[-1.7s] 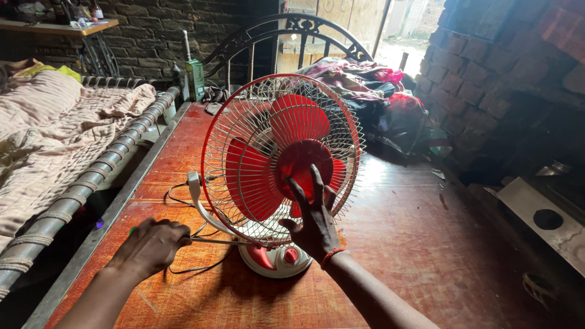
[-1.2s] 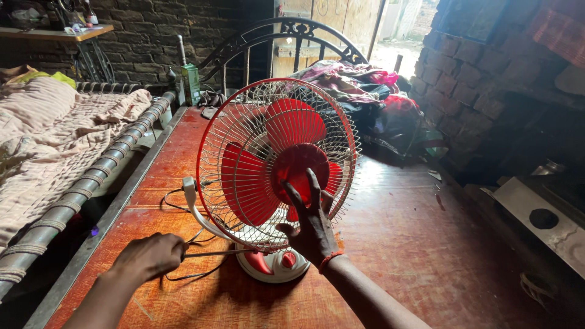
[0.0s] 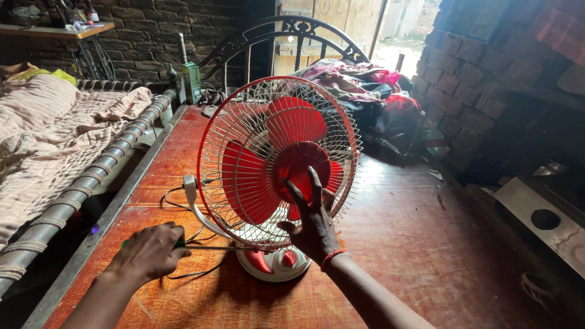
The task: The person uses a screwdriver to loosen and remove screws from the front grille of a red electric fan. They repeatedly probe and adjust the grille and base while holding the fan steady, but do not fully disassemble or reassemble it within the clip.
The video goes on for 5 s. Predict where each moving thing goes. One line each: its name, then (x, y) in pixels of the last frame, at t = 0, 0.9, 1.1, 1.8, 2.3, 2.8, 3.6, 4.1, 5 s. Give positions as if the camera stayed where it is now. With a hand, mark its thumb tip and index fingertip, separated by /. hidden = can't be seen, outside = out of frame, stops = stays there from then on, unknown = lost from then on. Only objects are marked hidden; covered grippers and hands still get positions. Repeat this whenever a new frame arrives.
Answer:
green-handled screwdriver: (186, 246) (186, 246) (185, 245) (191, 240) (189, 245) (191, 244) (196, 238) stops
left hand: (187, 253)/(169, 252) (181, 251)/(166, 254) (168, 240)/(172, 249) (177, 235)/(176, 240) (183, 253)/(175, 248) (177, 238)/(180, 246) (182, 236)/(183, 234) (184, 237)/(185, 234) (196, 240)/(185, 229)
right hand: (278, 229)/(285, 183) (279, 228)/(284, 182) (279, 228)/(283, 183) (274, 233)/(270, 189) (277, 232)/(270, 188) (270, 222)/(271, 180) (267, 226)/(259, 175) stops

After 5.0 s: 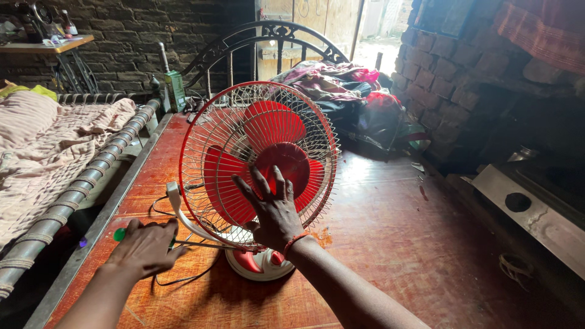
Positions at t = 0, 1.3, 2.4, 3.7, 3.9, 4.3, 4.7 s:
green-handled screwdriver: (178, 241) (180, 240) (177, 257) (179, 261) (179, 257) (181, 263) (184, 266)
left hand: (179, 246)/(167, 236) (179, 242)/(167, 238) (164, 262)/(175, 247) (178, 263)/(188, 259) (171, 270)/(181, 265) (180, 266)/(189, 261) (189, 264)/(194, 265)
right hand: (247, 227)/(234, 176) (290, 256)/(288, 253) (257, 251)/(259, 244) stops

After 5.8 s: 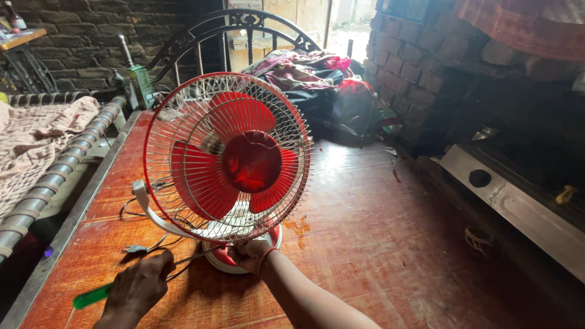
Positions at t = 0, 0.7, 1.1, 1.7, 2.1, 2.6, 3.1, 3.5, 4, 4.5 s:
green-handled screwdriver: (156, 271) (159, 277) (158, 273) (154, 264) (155, 264) (152, 256) (152, 251) (153, 256) (153, 262) (152, 263)
left hand: (167, 265)/(168, 265) (171, 275)/(173, 276) (170, 269)/(171, 269) (163, 264)/(167, 264) (173, 263)/(171, 252) (163, 257)/(163, 261) (166, 253)/(166, 251) (169, 251)/(169, 257) (169, 256)/(172, 261) (180, 258)/(174, 253)

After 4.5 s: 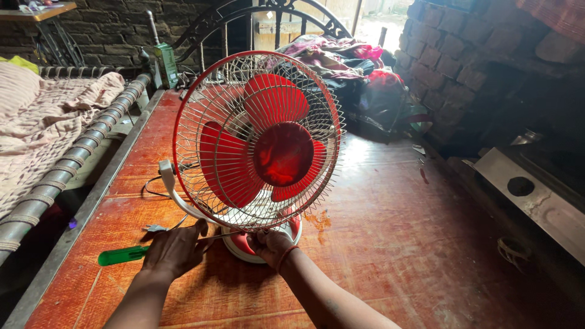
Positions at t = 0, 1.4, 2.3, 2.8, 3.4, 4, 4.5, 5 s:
green-handled screwdriver: (176, 244) (177, 246) (175, 236) (179, 256) (168, 267) (177, 227) (185, 229) (185, 229)
left hand: (204, 242)/(198, 236) (196, 242)/(201, 248) (213, 230)/(213, 232) (214, 243)/(215, 250) (186, 242)/(184, 242) (191, 176)/(180, 188) (196, 175)/(186, 192) (198, 172)/(186, 193)
right hand: (259, 234)/(259, 224) (260, 233)/(258, 227) (263, 232)/(261, 227) (264, 233)/(261, 227) (264, 236)/(262, 231) (263, 235)/(257, 231) (272, 238)/(266, 237) (281, 233)/(271, 236)

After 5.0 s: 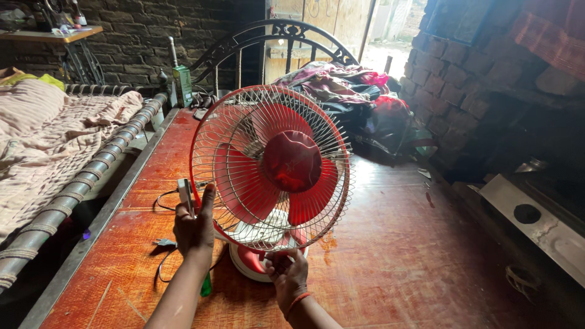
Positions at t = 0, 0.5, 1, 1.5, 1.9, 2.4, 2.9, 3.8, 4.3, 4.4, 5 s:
red and white table fan: (271, 181) (271, 184) (280, 183) (283, 185) (277, 182) (283, 187) (283, 182) (269, 181) (272, 179) (273, 181) (278, 181)
green-handled screwdriver: (198, 243) (206, 243) (226, 244) (244, 247) (261, 241) (272, 242) (317, 225) (347, 194) (352, 258) (351, 268) (338, 262)
left hand: (214, 189)/(200, 208) (218, 180)/(203, 213) (236, 181)/(223, 205) (239, 194)/(225, 206) (235, 190)/(220, 217) (243, 185)/(226, 211) (244, 149)/(187, 176) (275, 185)/(227, 208) (281, 188)/(237, 211) (281, 191)/(234, 210) (328, 199)/(301, 160)
right hand: (288, 250)/(279, 253) (308, 245)/(301, 252) (333, 227)/(331, 237) (339, 227)/(333, 234) (330, 239)/(320, 245) (282, 266)/(286, 258) (309, 233)/(303, 241) (340, 202)/(334, 210) (349, 260)/(337, 270) (348, 262)/(337, 273) (340, 265)/(329, 285)

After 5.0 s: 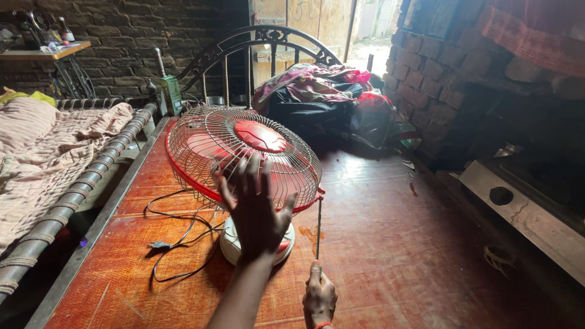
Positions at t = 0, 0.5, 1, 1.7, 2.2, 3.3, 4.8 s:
green-handled screwdriver: (317, 255) (316, 254) (312, 253) (307, 242) (312, 227) (319, 237) (314, 242)
left hand: (296, 195)/(266, 160) (296, 212)/(279, 169) (296, 213)/(280, 169) (272, 207)/(283, 183) (279, 214)/(286, 184) stops
right hand: (318, 258)/(309, 277) (317, 257)/(307, 284) (309, 253)/(300, 273) (309, 241)/(298, 250) (314, 222)/(312, 224) (326, 235)/(318, 237) (316, 238)/(312, 242)

